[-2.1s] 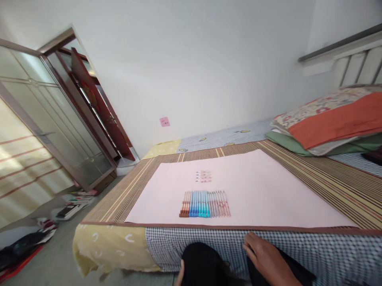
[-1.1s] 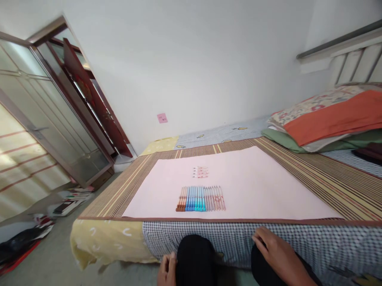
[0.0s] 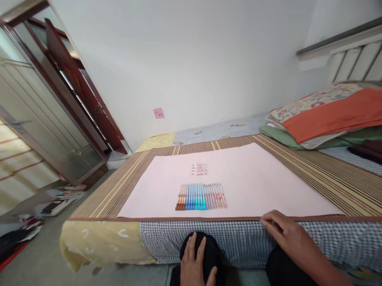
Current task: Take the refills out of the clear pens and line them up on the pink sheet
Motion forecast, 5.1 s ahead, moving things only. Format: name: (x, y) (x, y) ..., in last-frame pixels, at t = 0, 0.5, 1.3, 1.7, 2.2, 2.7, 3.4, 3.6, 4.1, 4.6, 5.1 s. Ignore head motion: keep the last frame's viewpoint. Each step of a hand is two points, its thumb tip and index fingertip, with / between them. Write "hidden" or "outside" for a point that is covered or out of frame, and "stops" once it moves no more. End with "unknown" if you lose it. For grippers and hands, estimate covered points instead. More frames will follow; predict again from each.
clear pen with pink print: (224, 195) (224, 195) (230, 193) (228, 185) (210, 173) (215, 168) stops
left hand: (207, 268)/(204, 240) (172, 170)/(174, 167) (188, 170)/(189, 171) (198, 170)/(198, 172) (203, 171)/(202, 173) (207, 169)/(206, 169) (208, 169)/(208, 175) (200, 168)/(207, 178) (199, 168)/(208, 174) (208, 169)/(208, 170) (209, 170)/(207, 172)
right hand: (262, 221)/(264, 226) (227, 180)/(227, 183) (230, 196)/(228, 190) (232, 187)/(230, 187) (214, 172)/(214, 173) (217, 167)/(217, 168) (213, 168)/(213, 172) stops

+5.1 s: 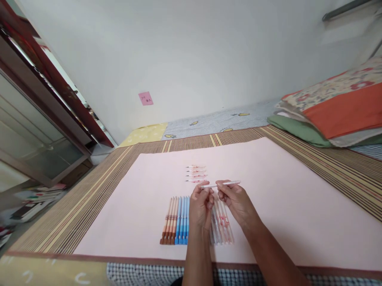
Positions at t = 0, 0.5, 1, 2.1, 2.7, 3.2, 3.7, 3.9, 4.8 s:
clear pen with pink print: (221, 184) (221, 185) (221, 184) (206, 202) (215, 212) (215, 211) (218, 216) (219, 213) (220, 212)
thin white pen refill: hidden hidden hidden (197, 182) (214, 184) (229, 177) (215, 190) (214, 188) (219, 160)
left hand: (210, 186)/(207, 184) (207, 183)/(207, 191) (204, 182)/(205, 191) (188, 184)/(194, 186) (207, 186)/(206, 188) (200, 186)/(202, 187) (214, 189)/(211, 193) (215, 188)/(212, 192) (211, 185)/(213, 186)
right hand: (217, 183)/(218, 185) (215, 184)/(215, 186) (222, 179)/(217, 183) (204, 202)/(208, 197) (224, 183)/(218, 184) (237, 180)/(233, 180) (219, 192)/(212, 191) (219, 190)/(214, 191) (222, 164)/(220, 164)

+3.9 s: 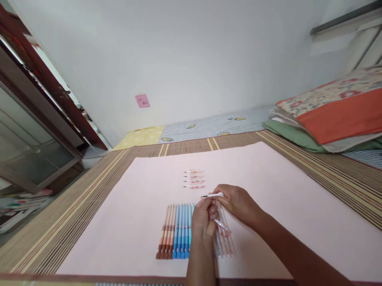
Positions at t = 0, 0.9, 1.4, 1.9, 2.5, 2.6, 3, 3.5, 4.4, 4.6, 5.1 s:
thin white pen refill: (214, 195) (217, 165) (218, 164) (219, 163) (217, 170) (216, 172) (216, 172) (214, 171) stops
right hand: (219, 198)/(213, 198) (220, 169)/(218, 169) (220, 166)/(219, 169) (221, 166)/(220, 165) (221, 170)/(218, 170) (223, 170)/(220, 168) (227, 171)/(225, 172) (224, 169)/(223, 171) (224, 168)/(224, 168) (226, 168)/(223, 167) (221, 168)/(216, 168)

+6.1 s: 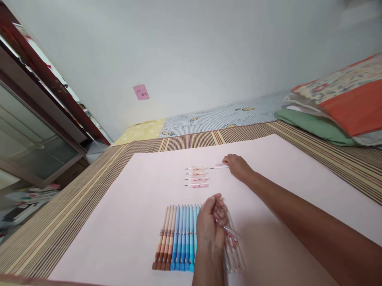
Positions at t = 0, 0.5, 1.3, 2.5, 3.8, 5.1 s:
clear pen with pink print: (229, 230) (230, 230) (226, 226) (228, 227) (225, 204) (222, 165)
left hand: (217, 196)/(220, 196) (218, 195)/(220, 196) (208, 193)/(213, 194) (213, 194)/(217, 195) (195, 194)/(201, 190) (201, 191)/(209, 187)
right hand: (227, 161)/(224, 165) (225, 165)/(223, 165) (226, 165)/(223, 163) (227, 164)/(224, 162) (221, 205)/(218, 203) (229, 165)/(227, 164)

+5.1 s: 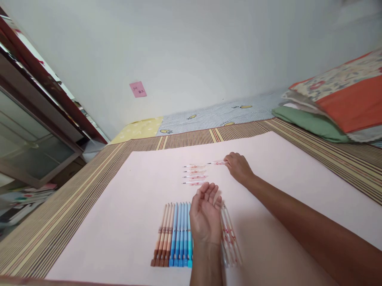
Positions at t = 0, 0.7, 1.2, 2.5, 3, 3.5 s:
left hand: (198, 189)/(206, 184) (201, 190)/(208, 186) (202, 190)/(208, 187) (194, 195)/(199, 190) outside outside
right hand: (227, 162)/(225, 162) (229, 162)/(229, 159) (231, 161)/(227, 160) outside outside outside

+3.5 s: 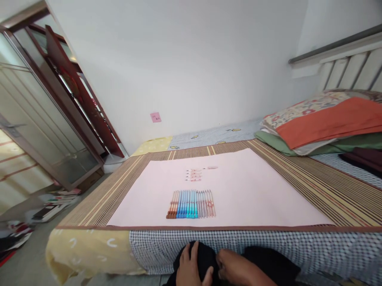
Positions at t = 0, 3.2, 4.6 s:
clear pen with pink print: (213, 203) (229, 189) (211, 179)
left hand: (206, 271)/(196, 243) (189, 230)/(186, 221) (201, 177)/(202, 179)
right hand: (225, 277)/(222, 273) (233, 192)/(233, 196) (209, 177)/(209, 181)

